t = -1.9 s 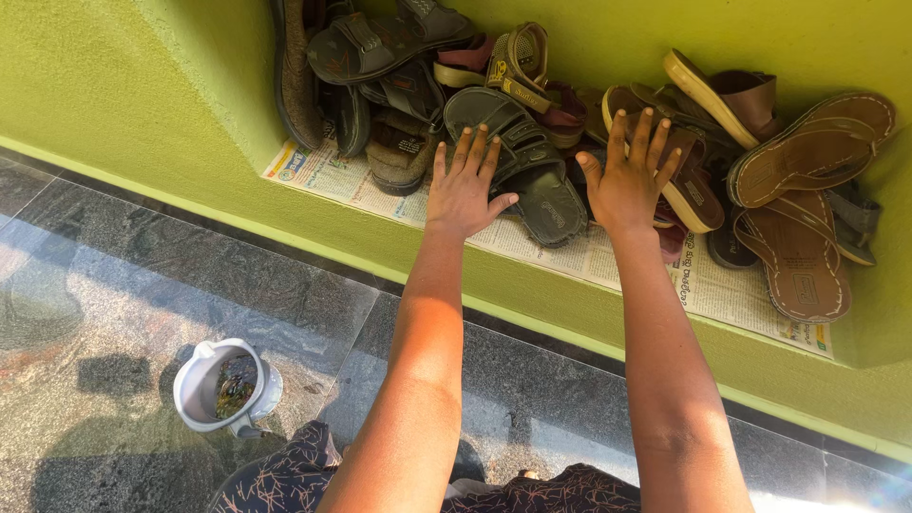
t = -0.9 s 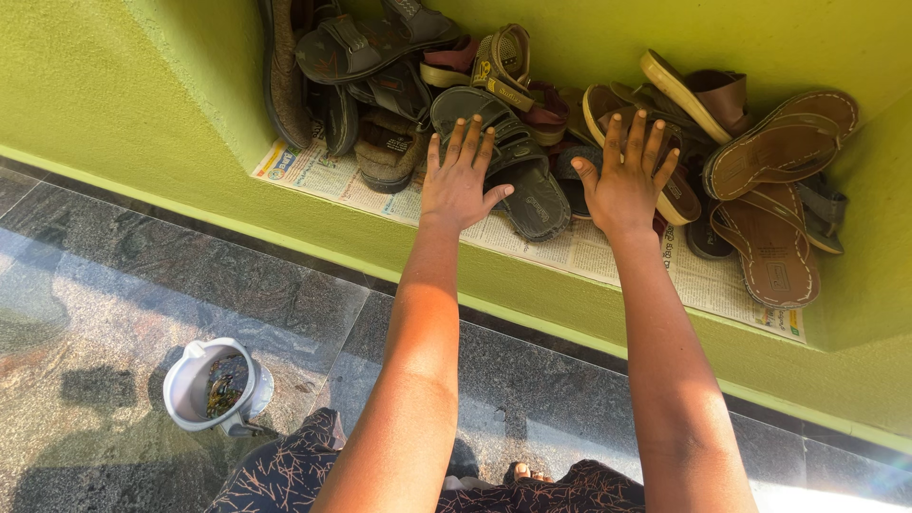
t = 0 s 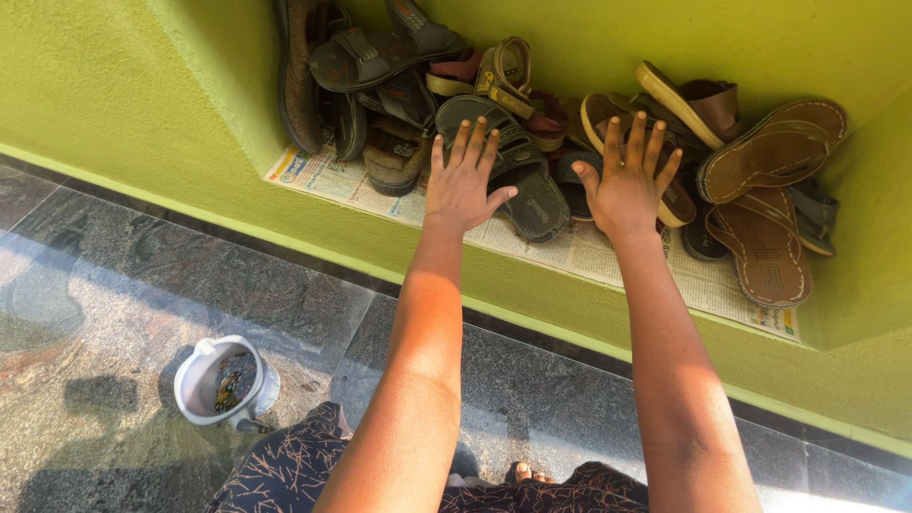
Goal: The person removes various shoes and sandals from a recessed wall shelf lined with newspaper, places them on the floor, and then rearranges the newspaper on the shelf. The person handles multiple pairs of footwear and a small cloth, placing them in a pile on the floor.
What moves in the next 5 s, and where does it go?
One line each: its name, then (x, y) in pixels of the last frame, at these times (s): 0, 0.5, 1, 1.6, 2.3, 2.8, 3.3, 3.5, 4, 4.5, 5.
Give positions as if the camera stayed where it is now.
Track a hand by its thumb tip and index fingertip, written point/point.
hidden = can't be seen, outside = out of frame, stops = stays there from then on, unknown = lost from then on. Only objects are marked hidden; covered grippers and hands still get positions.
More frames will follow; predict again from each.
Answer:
black slide sandal: (509, 164) (509, 164) (509, 164) (509, 161) (419, 140) (294, 264) (323, 310) (298, 314) (292, 301) stops
pale plastic mug: (225, 382) (225, 382) (225, 382) (225, 382) (225, 382) (225, 382) (225, 382) (225, 382) (219, 359) (93, 419) (63, 446)
left hand: (516, 188)/(494, 132) (496, 188)/(471, 128) (454, 192)/(437, 191) (488, 192)/(477, 182) (387, 166)/(358, 124) (281, 282)/(265, 264) (331, 331)/(305, 312) (319, 319)/(297, 306) (209, 375)/(181, 360) (83, 431)/(58, 426) (256, 249)/(245, 227)
right hand: (574, 163)/(616, 121) (544, 163)/(581, 114) (524, 169)/(532, 170) (542, 163)/(543, 131) (458, 144)/(459, 114) (333, 261)/(339, 248) (359, 305)/(357, 288) (340, 315)/(331, 289) (252, 346)/(261, 342) (135, 406)/(142, 398) (277, 223)/(274, 207)

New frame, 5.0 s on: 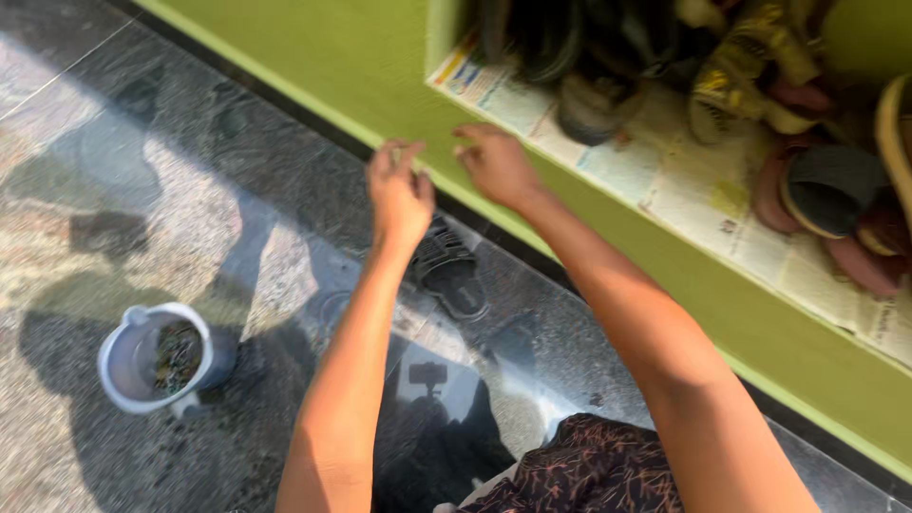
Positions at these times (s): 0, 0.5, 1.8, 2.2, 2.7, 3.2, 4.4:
grey sandal with orange marks: hidden outside (360, 149) (351, 212) (329, 216) stops
left hand: (422, 177)/(418, 146) outside (306, 140)/(291, 122) (360, 237)/(341, 220) (338, 226)/(284, 222) (609, 81)/(614, 44) (669, 30)/outside
right hand: (458, 150)/(455, 129) (640, 30)/(637, 13) (395, 163)/(398, 167) (374, 221)/(400, 232) (376, 243)/(378, 230) (661, 46)/(662, 35) (693, 48)/(654, 65)

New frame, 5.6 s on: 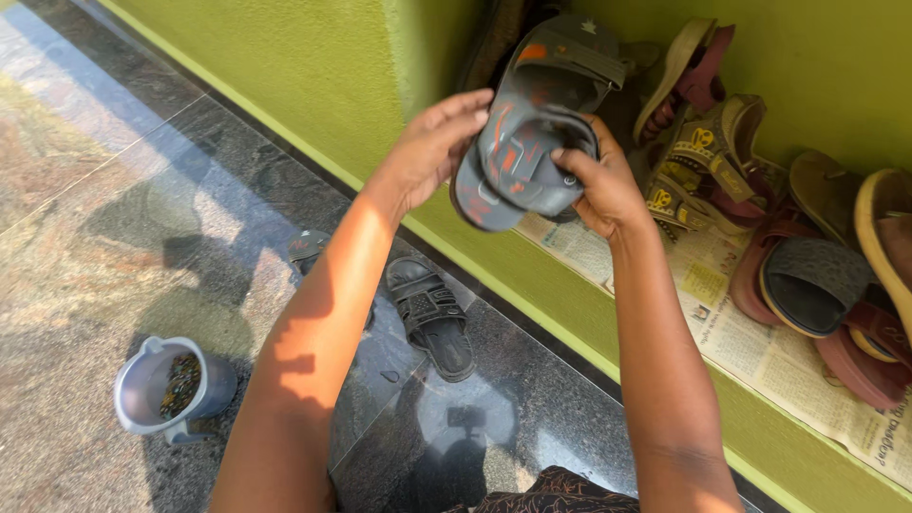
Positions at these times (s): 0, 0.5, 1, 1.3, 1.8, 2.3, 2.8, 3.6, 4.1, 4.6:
black slide sandal: (429, 316) (429, 316) (429, 316) (429, 316) (429, 316) (429, 316) (429, 316) (429, 316) (429, 316) (417, 290)
grey sandal with orange marks: (536, 125) (376, 191) (287, 256) (301, 271) (238, 281) stops
small yellow-strapped sandal: (705, 164) (705, 164) (705, 164) (705, 164) (705, 164) (690, 169) (698, 154) (462, 282) (481, 335) (488, 324)
left hand: (482, 111)/(492, 93) (354, 219)/(342, 186) (281, 267)/(272, 257) (320, 284)/(307, 282) (352, 249)/(348, 230) (611, 217)/(624, 185) (644, 206)/(663, 150) (430, 247)/(442, 230) (468, 299)/(471, 292) (439, 328)/(441, 311)
right hand: (556, 155)/(560, 118) (400, 234)/(404, 195) (312, 295)/(314, 251) (337, 306)/(322, 276) (384, 252)/(380, 237) (700, 133)/(720, 115) (692, 149)/(729, 137) (474, 306)/(455, 249) (504, 360)/(503, 315) (497, 364)/(513, 311)

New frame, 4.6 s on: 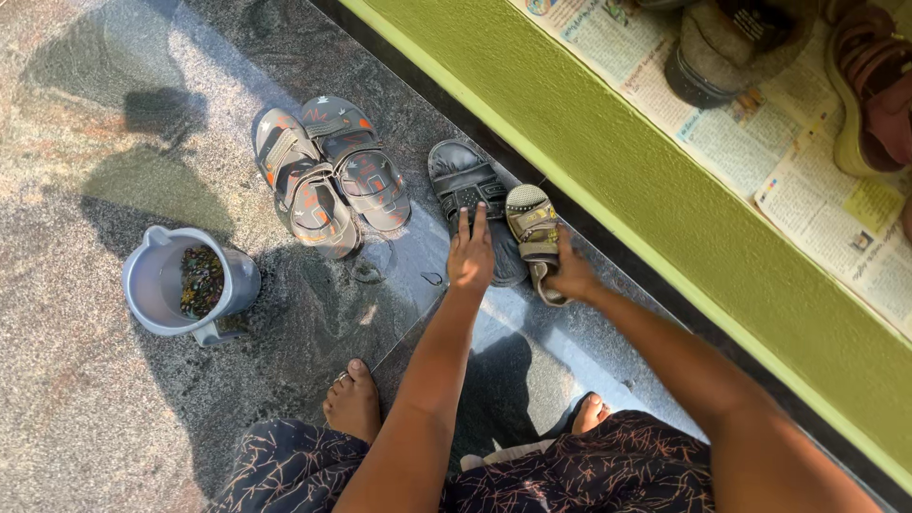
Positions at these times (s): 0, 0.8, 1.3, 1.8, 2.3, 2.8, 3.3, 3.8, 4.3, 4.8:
black slide sandal: (473, 202) (368, 132) (368, 147) stops
small yellow-strapped sandal: (536, 238) (463, 174) (456, 177) stops
brown buckled slide sandal: outside outside outside outside outside (704, 197) (517, 255) (535, 279) (494, 229) (510, 212)
left hand: (485, 243)/(486, 224) (406, 186)/(402, 163) (694, 120)/(727, 85) outside outside (655, 168)/(654, 123) (499, 268)/(491, 230) (522, 305)/(519, 273) (487, 250)/(470, 221) (704, 214)/(721, 184)
right hand: (549, 281)/(565, 225) (479, 199)/(495, 172) (692, 114)/(687, 103) outside outside (709, 197)/(681, 142) (539, 268)/(533, 247) (555, 296)/(559, 264) (512, 243)/(516, 203) (726, 164)/(713, 133)

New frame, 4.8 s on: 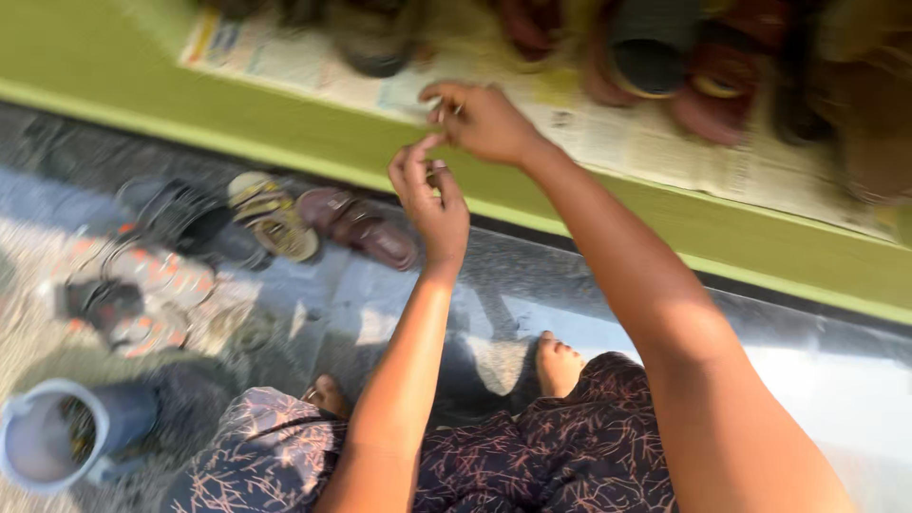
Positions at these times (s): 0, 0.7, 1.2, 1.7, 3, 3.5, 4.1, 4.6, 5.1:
brown stitched flip-flop: hidden (871, 18) (828, 2) (440, 65) (445, 272) stops
brown stitched flip-flop: (872, 128) (872, 128) (872, 128) (872, 128) (872, 128) (874, 92) (823, 85) (488, 250) (505, 287)
left hand: (441, 168)/(433, 140) (811, 24)/(790, 7) (784, 11)/outside (448, 190)/(443, 188) (677, 219)/(695, 205) (856, 128)/(835, 86) (793, 127)/(783, 64) (507, 285)/(490, 265) (519, 309)/(507, 293)
right hand: (453, 121)/(430, 101) (833, 47)/(845, 33) outside (461, 76)/(480, 39) (828, 65)/(818, 65) (896, 127)/(909, 127) (878, 78)/(893, 69) (501, 285)/(509, 249) (509, 287)/(498, 268)

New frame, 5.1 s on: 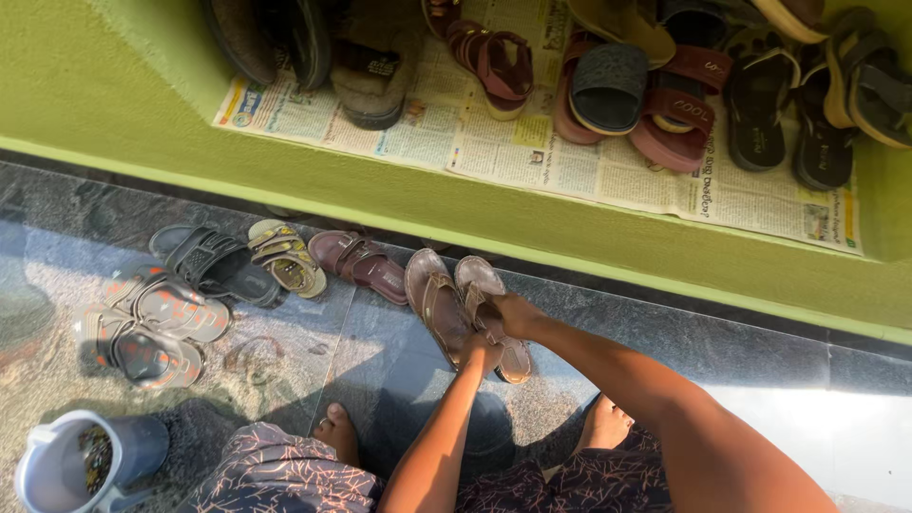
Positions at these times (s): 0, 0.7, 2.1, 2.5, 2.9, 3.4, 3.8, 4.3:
blue slide with patterned strap: (608, 87) (627, 87) (325, 220) (311, 273) (343, 317) (363, 323) stops
left hand: (506, 339)/(496, 324) (593, 104)/(608, 41) (263, 153)/(240, 128) (322, 288)/(338, 284) (366, 335)/(363, 340) (359, 316)/(343, 315) (462, 193)/(448, 171) (627, 63)/(632, 10)
right hand: (495, 317)/(485, 299) (665, 87)/(658, 84) (358, 224)/(365, 217) (334, 269)/(347, 265) (362, 327)/(380, 314) (381, 307)/(388, 303) (499, 88)/(490, 76) (687, 45)/(678, 45)

